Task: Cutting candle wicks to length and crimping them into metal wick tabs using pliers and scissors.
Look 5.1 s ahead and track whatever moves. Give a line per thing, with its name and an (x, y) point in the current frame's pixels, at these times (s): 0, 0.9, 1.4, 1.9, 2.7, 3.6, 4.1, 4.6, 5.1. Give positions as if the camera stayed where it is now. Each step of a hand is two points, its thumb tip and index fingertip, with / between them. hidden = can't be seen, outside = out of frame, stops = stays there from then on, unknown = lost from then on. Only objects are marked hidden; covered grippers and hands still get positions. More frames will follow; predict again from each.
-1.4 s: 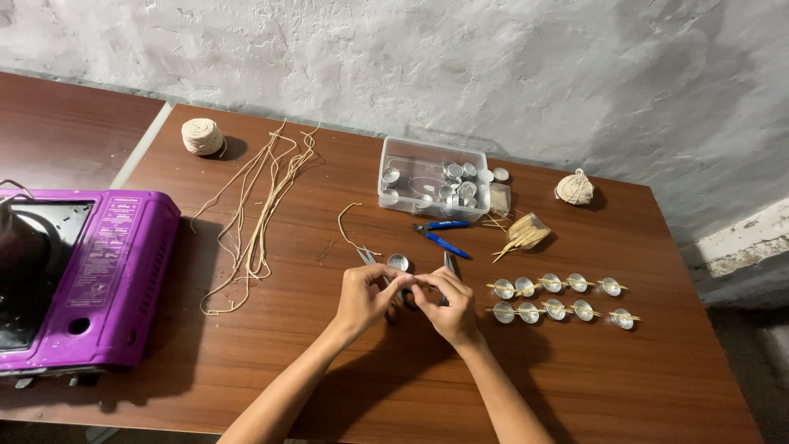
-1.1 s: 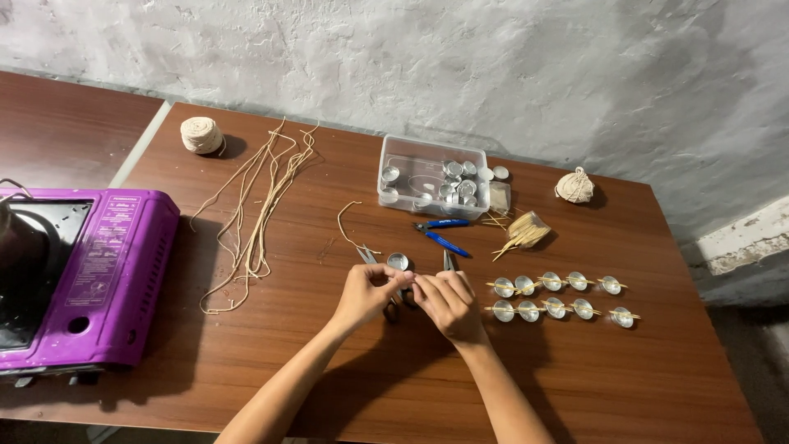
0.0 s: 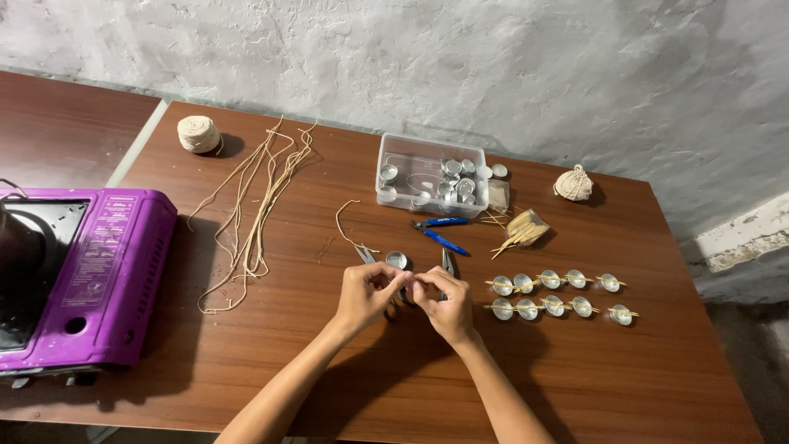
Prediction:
red-handled needle-nose pliers: (448, 263) (448, 263) (440, 306) (420, 315) (418, 314) (418, 312) (420, 308) stops
right hand: (414, 282)/(410, 280) (422, 322)/(463, 311) (460, 315)/(451, 308) (451, 331)/(433, 322) (440, 323)/(428, 324) (432, 320)/(425, 318) (435, 324)/(440, 320) stops

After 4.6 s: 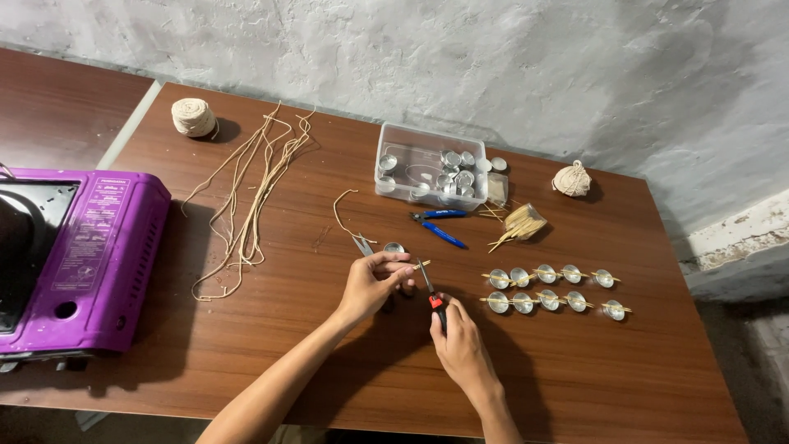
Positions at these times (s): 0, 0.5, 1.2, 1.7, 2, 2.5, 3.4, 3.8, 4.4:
wooden toothpick: (419, 265) (418, 264) (418, 263) (420, 261) (417, 262) (417, 262) (419, 262) (415, 268) (394, 260)
left hand: (412, 269)/(411, 259) (411, 268)/(409, 256) (409, 268)/(408, 254) (410, 267)/(409, 254) (408, 268)/(407, 251) (407, 266)/(406, 250) (410, 268)/(407, 249) (408, 272)/(407, 262) (397, 272)/(394, 254)
right hand: (435, 315)/(437, 307) (432, 316)/(438, 313) (431, 315)/(439, 307) (434, 313)/(439, 305) (432, 313)/(438, 310) (434, 314)/(440, 315) (435, 313)/(443, 322) (450, 315)/(458, 327) (435, 317)/(454, 319)

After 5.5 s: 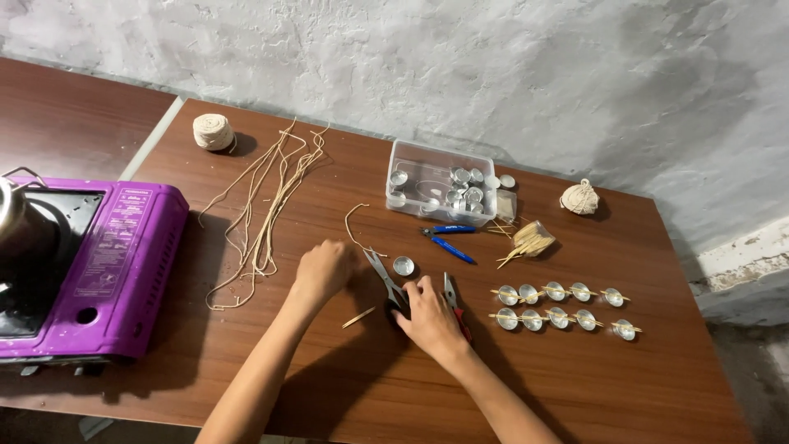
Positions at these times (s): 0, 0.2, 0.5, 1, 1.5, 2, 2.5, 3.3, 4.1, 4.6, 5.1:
black-handled scissors: (391, 289) (389, 285) (390, 287) (401, 276) (401, 269) (401, 271) (402, 272) (404, 297) stops
wooden toothpick: (359, 317) (359, 317) (359, 317) (359, 317) (359, 317) (359, 317) (359, 317) (359, 317) (355, 322) (423, 266) (417, 270)
curved length of wick string: (349, 233) (352, 215) (344, 216) (360, 219) (370, 223) (372, 232) (371, 235) (349, 229) stops
short wick piece: hidden hidden hidden hidden hidden (403, 251) (403, 251) (334, 169) (366, 224) (412, 257) (414, 263)
left hand: (346, 266)/(346, 265) (364, 254)/(362, 241) (363, 246)/(358, 242) (363, 226)/(367, 225) (386, 244)/(387, 242) (385, 246)/(382, 247) (375, 243)/(372, 241) (324, 169)/(324, 173) (365, 227)/(368, 224) (413, 262)/(412, 255) (416, 269)/(414, 257)
right hand: (399, 316)/(407, 294) (400, 314)/(408, 291) (398, 314)/(404, 295) (400, 304)/(403, 281) (386, 284)/(388, 282) (388, 290)/(389, 294) (390, 292)/(390, 296) (414, 321)/(417, 301) (372, 317)/(362, 307) (424, 279)/(423, 268) (417, 279)/(417, 271)

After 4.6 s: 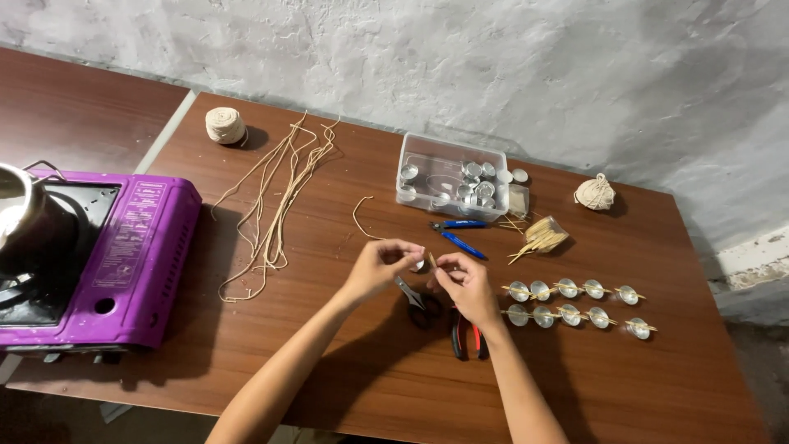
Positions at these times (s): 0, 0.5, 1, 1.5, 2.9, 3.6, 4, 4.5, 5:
wooden toothpick: (433, 261) (427, 265) (425, 262) (423, 266) (427, 266) (424, 276) stops
short wick piece: (422, 252) (423, 258) (420, 258) (419, 262) (423, 261) (422, 274) stops
left hand: (423, 257)/(422, 250) (426, 264)/(424, 252) (420, 261)/(419, 255) (418, 266)/(415, 257) (427, 271)/(422, 255) (426, 275)/(424, 269) stops

